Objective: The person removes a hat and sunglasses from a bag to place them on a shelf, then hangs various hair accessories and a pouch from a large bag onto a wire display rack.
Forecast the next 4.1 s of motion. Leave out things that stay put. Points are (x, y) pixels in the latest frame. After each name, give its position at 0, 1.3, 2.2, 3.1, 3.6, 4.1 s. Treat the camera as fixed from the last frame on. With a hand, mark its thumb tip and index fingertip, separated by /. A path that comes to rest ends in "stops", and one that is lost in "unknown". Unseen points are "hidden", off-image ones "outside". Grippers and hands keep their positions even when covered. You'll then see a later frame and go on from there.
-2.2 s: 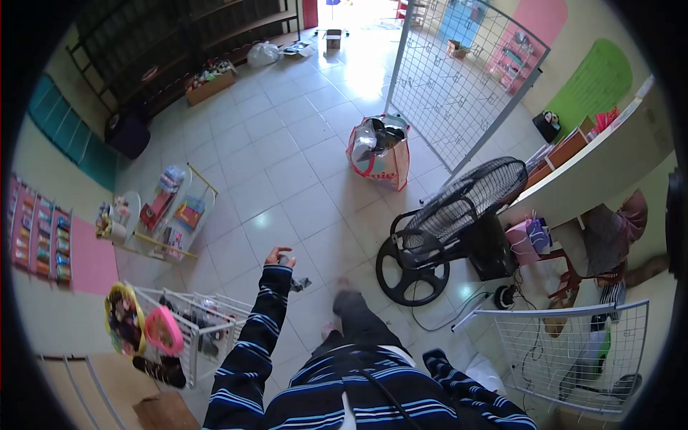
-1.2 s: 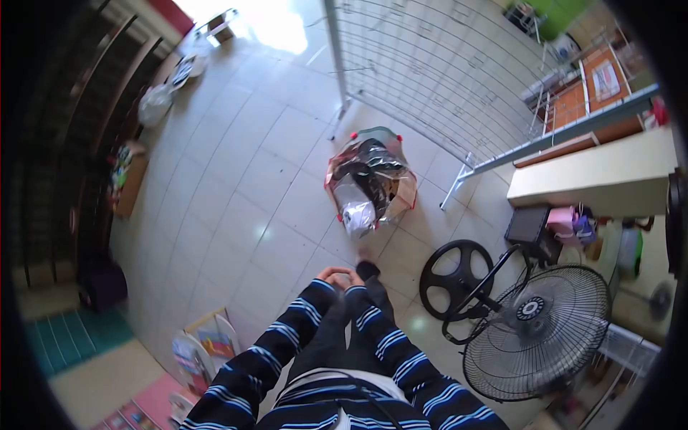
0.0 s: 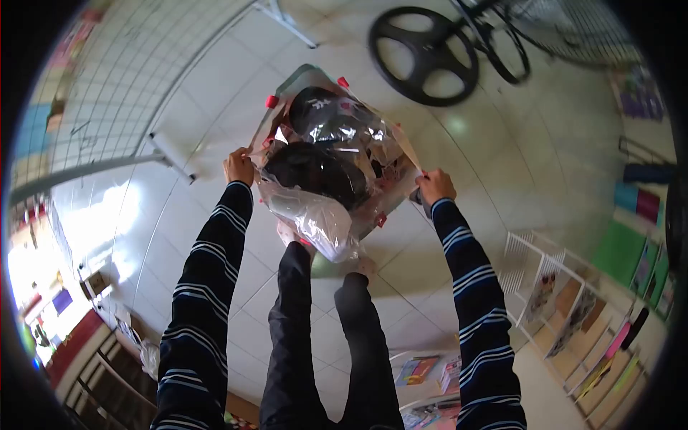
large tote bag with red trim: (333, 161) (363, 143) stops
gray cloth: (420, 200) (428, 371) (490, 333) (537, 283) (537, 290) (539, 291)
white cap in plastic wrap: (317, 220) (317, 220) (374, 198) (425, 248) hidden hidden
left hand: (245, 154)/(249, 150) (365, 260)/(411, 237) (420, 261)/(423, 231) (455, 260)/(451, 247) unknown
right hand: (418, 180)/(427, 182) (429, 361)/(425, 361) (503, 334)/(501, 327) (543, 282)/(546, 286) (544, 290)/(546, 294) (545, 292)/(547, 295)

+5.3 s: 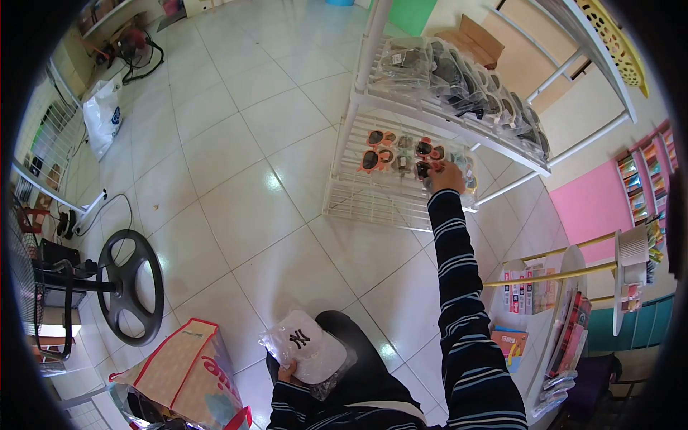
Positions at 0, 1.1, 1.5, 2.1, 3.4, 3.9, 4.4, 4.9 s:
gray cloth: (427, 184) (312, 347) (313, 329) (346, 335) (379, 224) (374, 223) (390, 240) (393, 311)
white cap in plastic wrap: hidden (302, 339) (309, 345) (318, 349) (351, 189) stops
right hand: (428, 172)/(436, 162) (314, 353)/(304, 345) (314, 332)/(307, 324) (343, 337)/(344, 329) (370, 205)/(369, 208) (362, 207)/(378, 206) (386, 225)/(393, 220) (385, 289)/(389, 282)

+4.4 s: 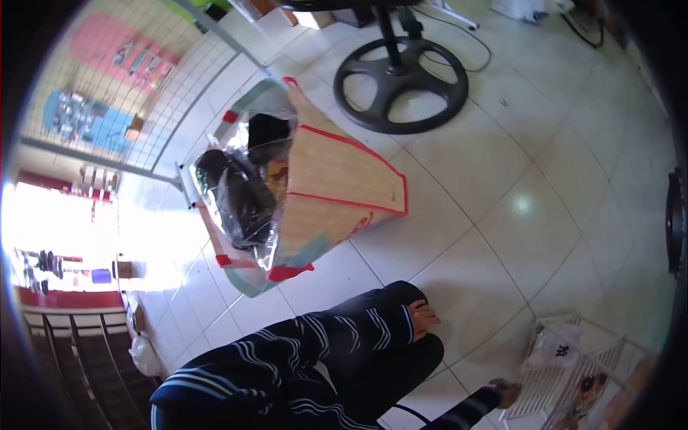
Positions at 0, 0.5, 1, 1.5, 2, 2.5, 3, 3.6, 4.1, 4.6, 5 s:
gray cloth: (498, 386) (435, 412) outside (350, 366) (375, 363) (361, 424) (461, 419) (493, 414) (501, 409) (476, 409) (453, 408)
dark cap in plastic wrap: (237, 199) (254, 193) (182, 200) (384, 359) (382, 357) (437, 408) (510, 411) (536, 390) (540, 383) stops
left hand: (422, 329)/(431, 321) (217, 165)/(218, 148) (134, 218)/(135, 177) (353, 353)/(351, 328) (351, 349)/(349, 327) (403, 396)/(414, 372) (399, 340)/(416, 328) (403, 342)/(416, 332) (404, 343)/(415, 333) (335, 247)/(309, 209) (244, 134)/(237, 119)
right hand: (514, 382)/(516, 386) (462, 406)/(467, 406) outside/(474, 423) (345, 367)/(355, 359) (367, 369)/(379, 359) (392, 426)/(383, 408) (481, 418)/(475, 416) (512, 411)/(502, 409) (516, 401)/(509, 403) (492, 413)/(495, 425) (463, 402)/(464, 402)

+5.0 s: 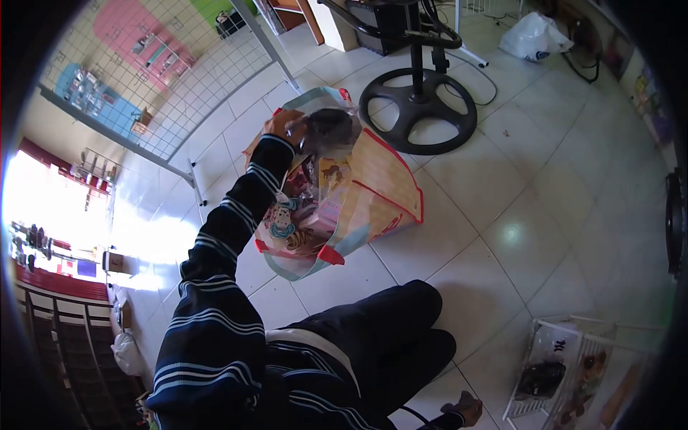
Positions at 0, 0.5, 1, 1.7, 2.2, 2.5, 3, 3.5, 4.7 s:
gray cloth: (460, 406) hidden hidden (430, 335) (415, 399) (459, 425) (440, 429) (473, 406) hidden
black logo cap in plastic wrap: (326, 131) (404, 327) (416, 362) (403, 365) (409, 363) (446, 370) (486, 411) (506, 401) hidden
left hand: (304, 129)/(298, 115) (345, 384)/(360, 389) (411, 333)/(432, 329) (407, 341)/(417, 321) (410, 340)/(424, 322) (478, 355)/(502, 350) (449, 346)/(468, 331) (414, 333)/(427, 323) (412, 338)/(425, 322)
right hand: (470, 400)/(471, 400) (461, 368)/(437, 346) (440, 393)/(426, 380) (429, 348)/(440, 336) (423, 402)/(424, 397) (479, 420)/(490, 410) (454, 427)/(451, 422) (486, 406)/(486, 402) (438, 388)/(463, 374)

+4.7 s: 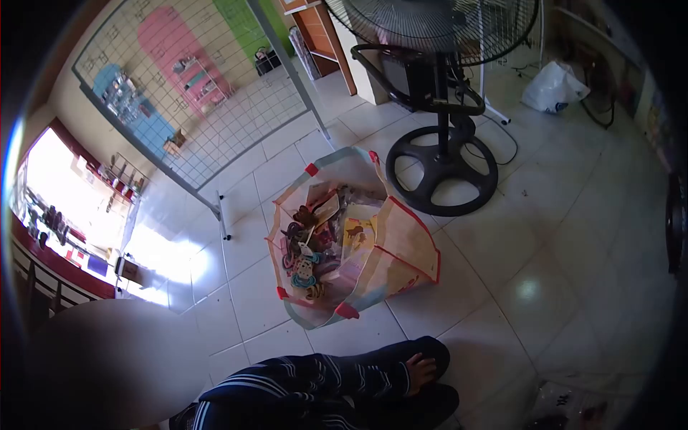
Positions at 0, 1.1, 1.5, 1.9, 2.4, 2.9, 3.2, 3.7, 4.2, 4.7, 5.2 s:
large tote bag with red trim: (349, 239) (349, 239) (359, 250) (358, 248) (349, 238) (282, 195) (258, 179) (250, 171) (210, 140) stops
gray cloth: hidden hidden (377, 276) (385, 270) (382, 274) (308, 168) (274, 150) (269, 158) (207, 119) (141, 52) (137, 7)
card of teal hair ties: (304, 271) (304, 271) (304, 271) (304, 271) (304, 271) (304, 271) (304, 271) (261, 229) (240, 192) (160, 75) (142, 4)
left hand: (415, 390)/(430, 377) (283, 385)/(275, 376) (289, 389)/(277, 374) (263, 267)/(259, 263) (268, 230)/(273, 223) (227, 190)/(230, 189) (216, 180)/(217, 177) (229, 183)/(233, 178) (201, 145)/(205, 142) (135, 48)/(137, 40) (141, 10)/(142, 3)
right hand: outside/(463, 427) (489, 429)/(501, 425) (373, 259)/(392, 254) (382, 262)/(391, 254) (387, 254)/(394, 252) (308, 159)/(315, 158) (273, 143)/(279, 142) (270, 151)/(278, 148) (215, 111)/(218, 113) (144, 52)/(150, 48) outside/(143, 1)

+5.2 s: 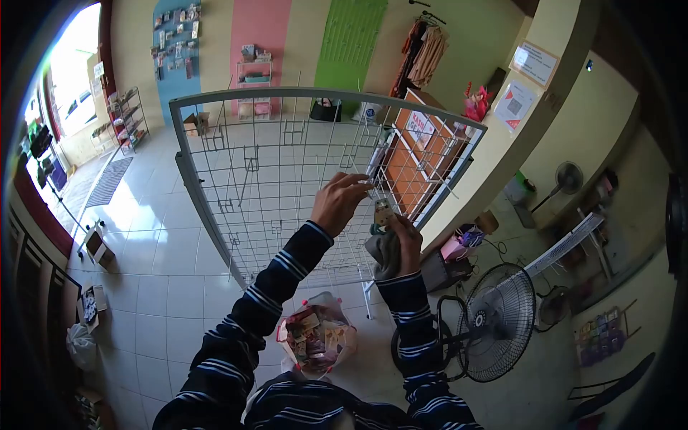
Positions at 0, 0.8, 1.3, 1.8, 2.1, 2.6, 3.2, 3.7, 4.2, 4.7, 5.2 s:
gray cloth: (384, 253) (352, 197) (351, 315) (304, 361) (305, 360) (317, 367) (355, 319) (366, 269) (369, 226) (328, 283) (338, 271)
card of teal hair ties: (382, 218) (343, 166) hidden hidden hidden hidden (346, 166) stops
card of teal hair ties: hidden hidden hidden (301, 352) (301, 354) (309, 356) (342, 289) (362, 237) (361, 199) (347, 170) (347, 170)
card of beige hair ties: hidden hidden hidden hidden (299, 357) (315, 350) (338, 289) (327, 252) (308, 252) (305, 250) (321, 236)
left hand: (362, 196)/(371, 182) (320, 198)/(323, 182) (285, 337)/(284, 324) (293, 402)/(290, 390) (295, 408)/(293, 396) (298, 382)/(288, 368) (341, 288)/(342, 284) (312, 235)/(329, 239) (292, 238)/(308, 242) (291, 239)/(310, 240) (318, 236)/(322, 227)
right hand: (391, 223)/(388, 218) (359, 171)/(355, 172) (352, 293)/(353, 291) (302, 351)/(305, 348) (302, 353)/(305, 350) (312, 355)/(317, 354) (342, 308)/(350, 298) (377, 234)/(382, 233) (373, 193)/(376, 193) (318, 257)/(326, 249) (322, 255)/(334, 243)

